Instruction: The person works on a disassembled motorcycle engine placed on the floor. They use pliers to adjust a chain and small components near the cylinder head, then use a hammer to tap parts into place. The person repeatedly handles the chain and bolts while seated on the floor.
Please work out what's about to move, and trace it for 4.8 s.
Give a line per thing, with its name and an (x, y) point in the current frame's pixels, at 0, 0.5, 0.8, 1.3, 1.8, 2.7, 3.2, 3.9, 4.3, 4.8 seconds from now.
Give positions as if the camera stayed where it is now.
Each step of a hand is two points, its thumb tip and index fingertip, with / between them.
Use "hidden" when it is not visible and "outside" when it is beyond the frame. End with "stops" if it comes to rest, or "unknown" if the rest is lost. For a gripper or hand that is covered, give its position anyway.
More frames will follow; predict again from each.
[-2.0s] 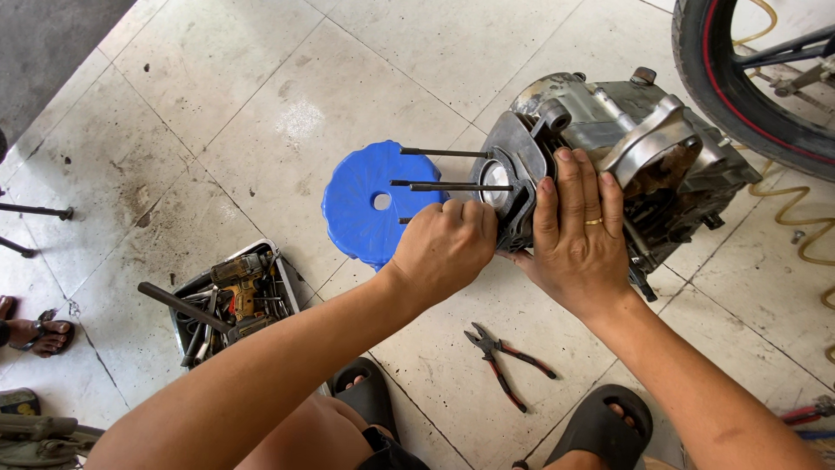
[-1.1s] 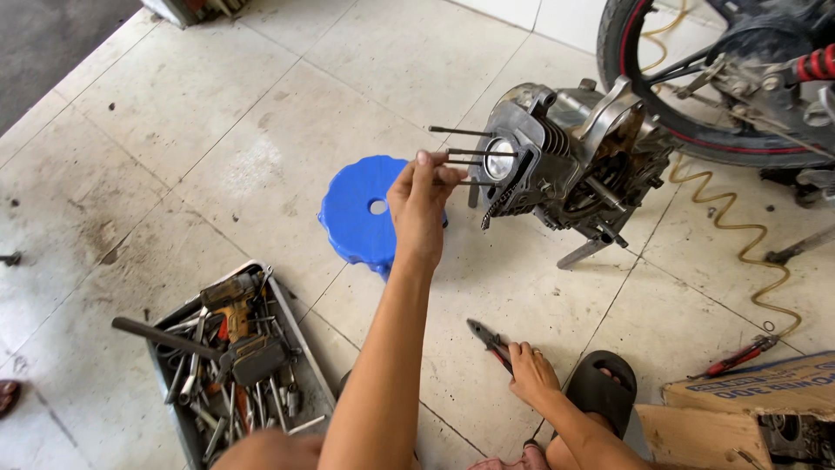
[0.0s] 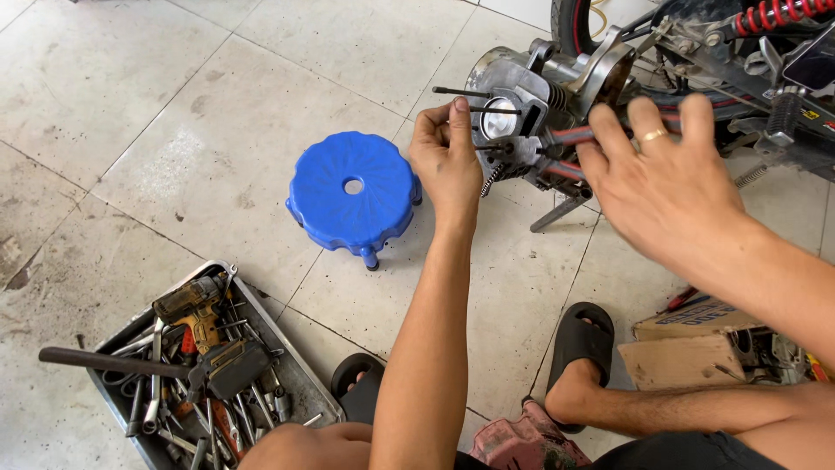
red and black pliers: (555, 151) (535, 154) (536, 156) (541, 156) (546, 154) (543, 147) (551, 141) (567, 192) (494, 325) (491, 348)
left hand: (457, 103)/(461, 117) (463, 108)/(466, 123) (465, 109)/(469, 124) (469, 110)/(473, 128) (470, 113)/(474, 129) (467, 113)/(474, 132) (470, 113)/(476, 126) (476, 111)/(480, 125) (514, 147)/(519, 139) (488, 155)/(496, 153)
right hand: (620, 166)/(608, 153) (597, 154)/(583, 147) (603, 157)/(590, 153) (608, 155)/(591, 149) (608, 171)/(589, 141) (616, 152)/(573, 114) (619, 158)/(574, 116) (671, 236)/(590, 166) (514, 350)/(504, 334) (495, 213)/(519, 173)

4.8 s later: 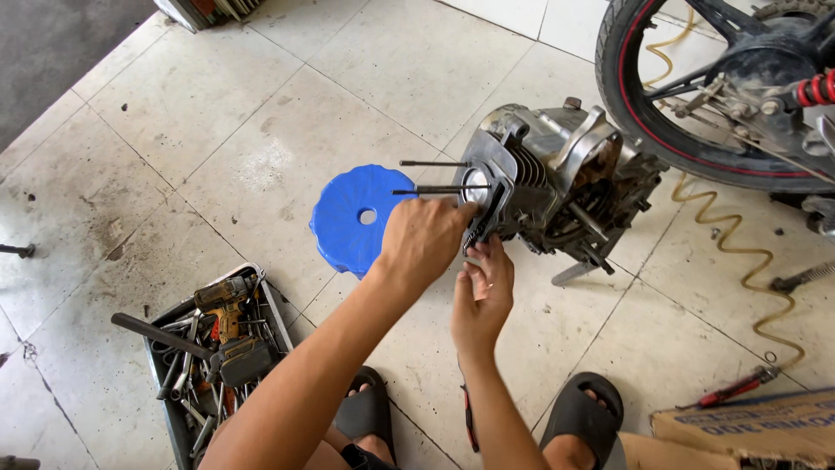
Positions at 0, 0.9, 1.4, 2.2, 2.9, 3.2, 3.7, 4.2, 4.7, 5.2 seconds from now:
timing chain: (475, 239) (455, 243) (458, 241) (477, 231) (488, 239) stops
left hand: (452, 220)/(466, 217) (460, 224)/(462, 212) (465, 224)/(457, 223) (463, 212)/(469, 215) (455, 220)/(460, 224) (460, 214)/(467, 219) (521, 242)/(473, 222) (524, 244)/(473, 227) (466, 214)/(475, 211) (478, 198)/(478, 208)
right hand: (463, 274)/(490, 238) (438, 271)/(464, 234) (426, 266)/(452, 226) (439, 249)/(455, 221) (512, 261)/(521, 260) (528, 230)/(553, 200) (498, 255)/(540, 206) (494, 252)/(538, 206) stops

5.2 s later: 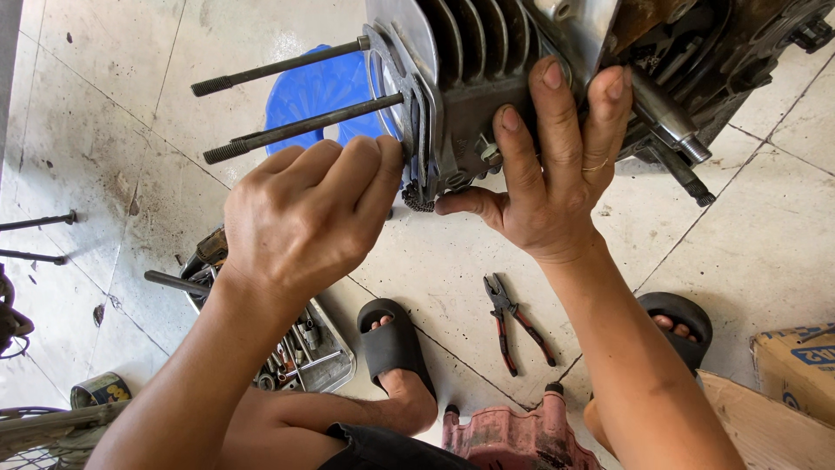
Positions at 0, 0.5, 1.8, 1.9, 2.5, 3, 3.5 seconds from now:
red and black pliers: (510, 317) (510, 317) (510, 317) (510, 317) (510, 317) (506, 310) (492, 332)
left hand: (368, 130)/(376, 149) (383, 132)/(385, 148) (345, 176)/(369, 197) (352, 185)/(367, 197) (364, 151)/(377, 188) (307, 186)/(320, 217) (111, 69)/(153, 68)
right hand: (439, 216)/(506, 116) (446, 219)/(513, 124) (438, 211)/(517, 113) (439, 212)/(518, 113) (443, 213)/(519, 124) (486, 350)/(519, 310) (482, 355)/(474, 331)

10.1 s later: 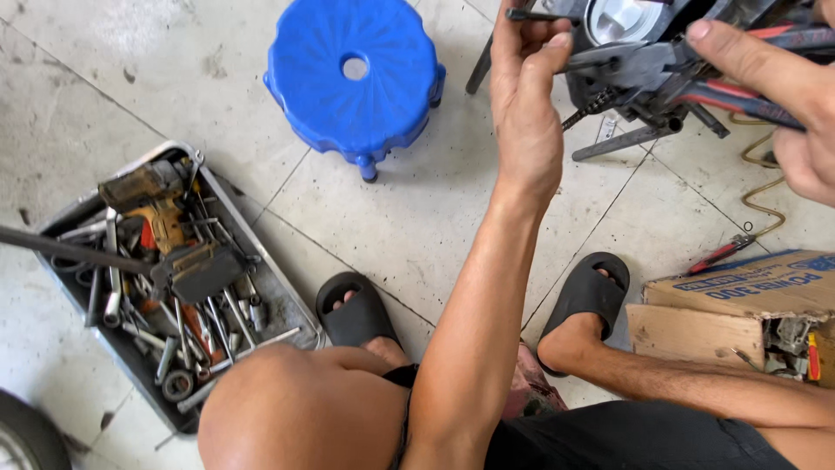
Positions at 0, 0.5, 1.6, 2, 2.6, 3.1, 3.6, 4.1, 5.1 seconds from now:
red and black pliers: (698, 76) (720, 75) (475, 282) (497, 257) stops
timing chain: (590, 106) (590, 106) (590, 106) (590, 106) (542, 73) (526, 86) (611, 7) stops
left hand: (556, 45)/outside (547, 46)/outside (586, 59)/(594, 76) outside outside outside outside outside outside
right hand: (801, 95)/(703, 19) (794, 90)/(707, 2) (486, 306)/(484, 282) (490, 236)/(492, 216) (498, 122)/(497, 116) (489, 101)/(485, 104) (672, 85)/(682, 90) (661, 4)/outside (639, 6)/outside

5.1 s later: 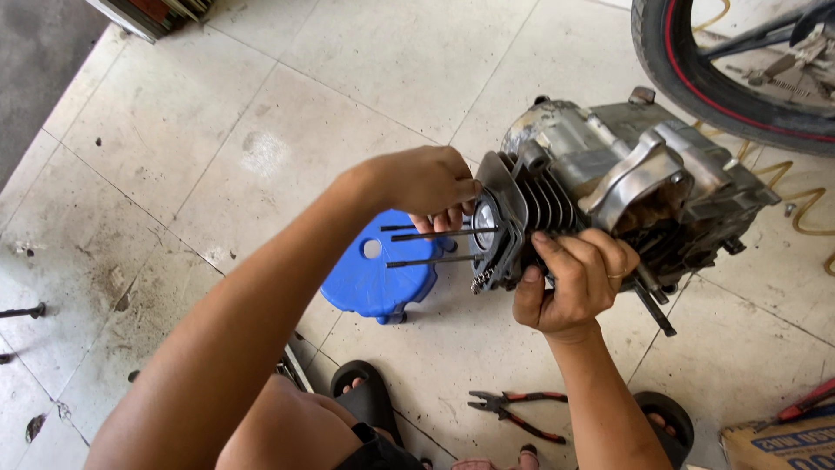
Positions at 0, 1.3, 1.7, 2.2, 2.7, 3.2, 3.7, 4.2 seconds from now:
motorcycle engine: (624, 198) (624, 198) (624, 198) (596, 187) (628, 169) (614, 174) (612, 171) (623, 175)
left hand: (475, 192)/(469, 215) (433, 261)/(414, 267) (354, 214)/(373, 184) (426, 268)/(443, 243) (494, 280)/(489, 248) (543, 286)/(526, 239) (558, 292)/(526, 238) (557, 289)/(522, 227)
right hand: (529, 271)/(535, 238) (551, 298)/(542, 284) (647, 298)/(712, 254) (701, 230)/(715, 190) (737, 187)/(734, 161) (596, 293)/(647, 217) (604, 299)/(658, 225) (586, 303)/(583, 293)

